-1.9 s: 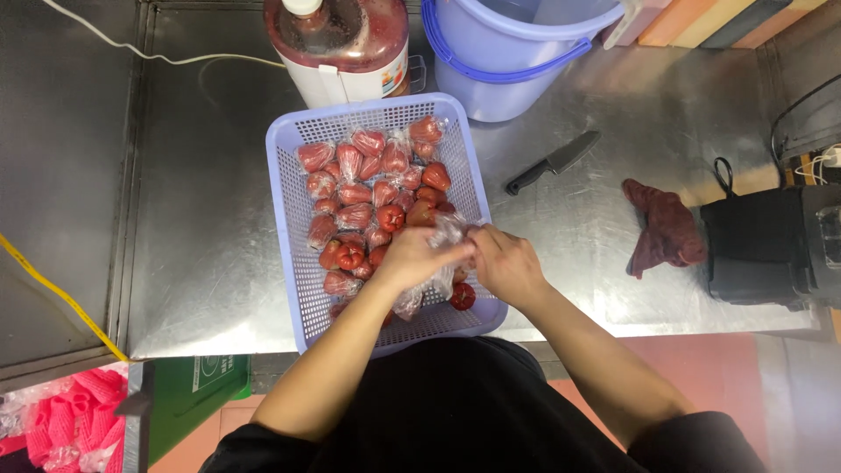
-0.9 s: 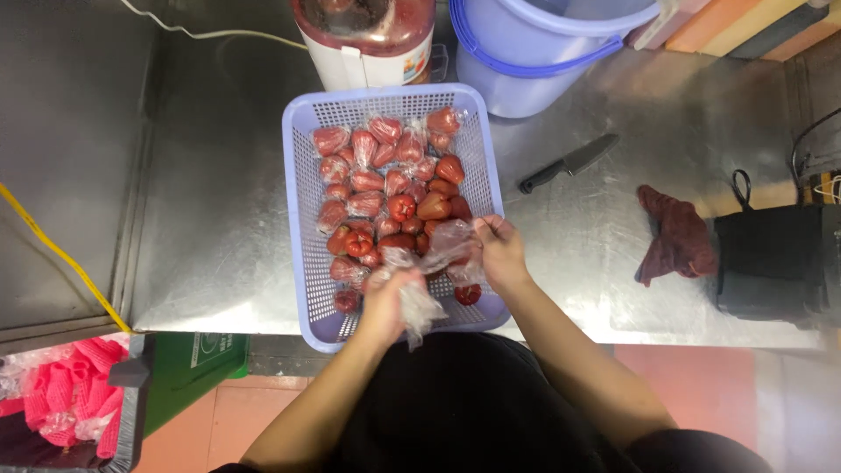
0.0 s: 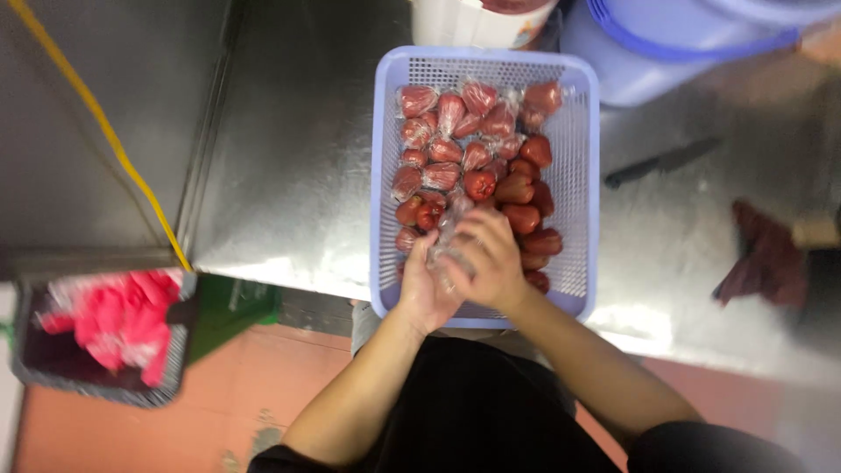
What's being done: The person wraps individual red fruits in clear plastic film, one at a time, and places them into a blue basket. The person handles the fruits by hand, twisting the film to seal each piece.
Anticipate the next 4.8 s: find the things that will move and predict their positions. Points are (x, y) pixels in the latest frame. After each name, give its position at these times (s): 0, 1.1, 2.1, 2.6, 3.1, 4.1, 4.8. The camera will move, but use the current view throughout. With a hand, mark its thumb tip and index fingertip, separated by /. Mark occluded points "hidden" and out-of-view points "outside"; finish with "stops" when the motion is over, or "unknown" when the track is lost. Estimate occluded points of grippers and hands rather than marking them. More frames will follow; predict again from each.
crumpled bunch of clear plastic wrappers: (447, 250) (308, 360) (248, 382) (246, 381) (239, 382) (219, 384) (219, 384)
red rose apple: (407, 240) hidden hidden hidden hidden (539, 258) (561, 246)
clear plastic wrapper: (407, 240) hidden hidden hidden hidden (542, 258) (564, 246)
left hand: (431, 233)/(461, 233) (285, 353)/(305, 349) (214, 398)/(213, 395) (224, 395)/(212, 394) (300, 384)/(304, 367) (549, 247)/(543, 231) (561, 223)/(560, 224)
right hand: (445, 257)/(454, 239) (283, 432)/(265, 407) (222, 389)/(215, 382) (273, 423)/(276, 415) (495, 290)/(499, 282) (594, 275)/(581, 260) (610, 259)/(616, 254)

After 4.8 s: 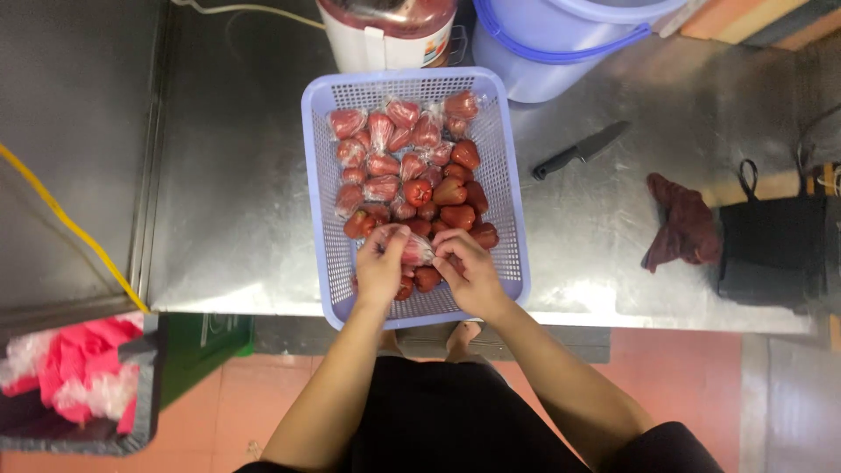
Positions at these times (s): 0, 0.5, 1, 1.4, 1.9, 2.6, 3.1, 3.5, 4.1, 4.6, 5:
red rose apple: (414, 248) (423, 239) (440, 229) (458, 234) (467, 226) (442, 238) (403, 212) (426, 213) (445, 209) (442, 200) (433, 188)
clear plastic wrapper: (417, 248) (425, 239) (441, 228) (461, 236) (467, 226) (442, 238) (400, 213) (423, 214) (442, 206) (442, 200) (433, 188)
left hand: (403, 229)/(407, 230) (400, 226)/(403, 219) (414, 234)/(414, 231) (460, 219)/(457, 219) (445, 215)/(443, 218) (434, 228)/(435, 221) (378, 254)/(375, 247) (380, 235)/(379, 225) (414, 204)/(413, 199) (410, 188)/(415, 186) (409, 174)/(416, 175)
right hand: (438, 259)/(441, 254) (444, 251)/(441, 232) (468, 236)/(465, 224) (489, 233)/(481, 226) (497, 222)/(492, 197) (443, 227)/(434, 225) (423, 225)/(423, 202) (441, 203)/(441, 202) (475, 201)/(473, 208) (479, 185)/(477, 191) (446, 186)/(450, 174)

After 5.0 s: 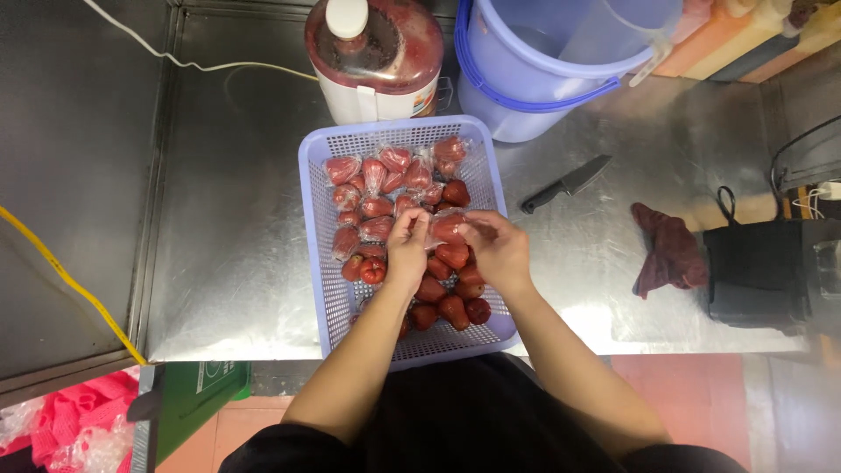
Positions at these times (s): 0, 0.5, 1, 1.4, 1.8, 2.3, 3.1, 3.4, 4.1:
red rose apple: (448, 229) (450, 238) (432, 257) (405, 272) hidden hidden hidden hidden hidden
clear plastic wrapper: (448, 229) (454, 235) (451, 249) (471, 247) (489, 308) (454, 310) (485, 325) (466, 320) (477, 309)
red rose apple in clear plastic: (376, 229) (376, 229) (376, 229) (376, 229) (371, 216) (398, 217) (396, 235) (425, 215) (449, 217)
left hand: (423, 215)/(430, 216) (418, 217)/(438, 218) (438, 240)/(441, 233) (414, 274)/(411, 248) (364, 240)/(360, 206) (394, 232)/(379, 226) (387, 249)/(376, 237) (406, 250)/(405, 231) (407, 237)/(406, 237)
right hand: (462, 228)/(466, 216) (470, 220)/(469, 210) (478, 233)/(471, 224) (513, 230)/(514, 222) (502, 267)/(495, 260) (430, 254)/(435, 243) (448, 267)/(448, 249) (424, 265)/(424, 229) (475, 243)/(471, 245)

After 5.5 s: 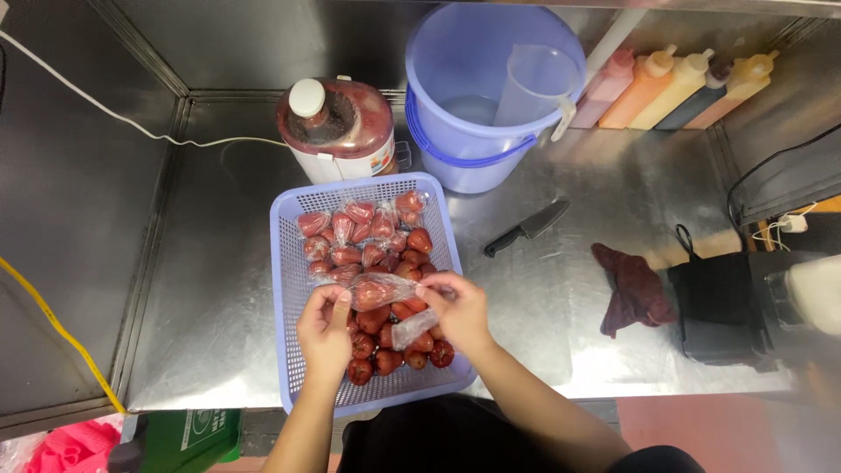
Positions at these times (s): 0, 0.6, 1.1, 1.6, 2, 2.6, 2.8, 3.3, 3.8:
clear plastic wrapper: (414, 328) (427, 351) (428, 348) (451, 351) (447, 371) (451, 363) (455, 368) (444, 360) (460, 397)
red rose apple in clear plastic: (374, 292) (389, 294) (404, 307) (406, 286) (412, 290) (412, 280) (408, 278) (412, 280) (408, 304)
left hand: (348, 296)/(349, 296) (373, 297)/(370, 294) (387, 302)/(384, 298) (376, 281)/(379, 281) (407, 290)/(408, 289) (392, 278)/(390, 268) (398, 277)/(398, 272) (398, 295)/(402, 296) (379, 279)/(387, 287)
right hand: (420, 292)/(423, 284) (426, 293)/(426, 292) (422, 295)/(425, 297) (447, 291)/(449, 294) (436, 296)/(420, 282) (429, 290)/(416, 281) (434, 293)/(417, 273) (449, 289)/(415, 300) (427, 345)/(419, 287)

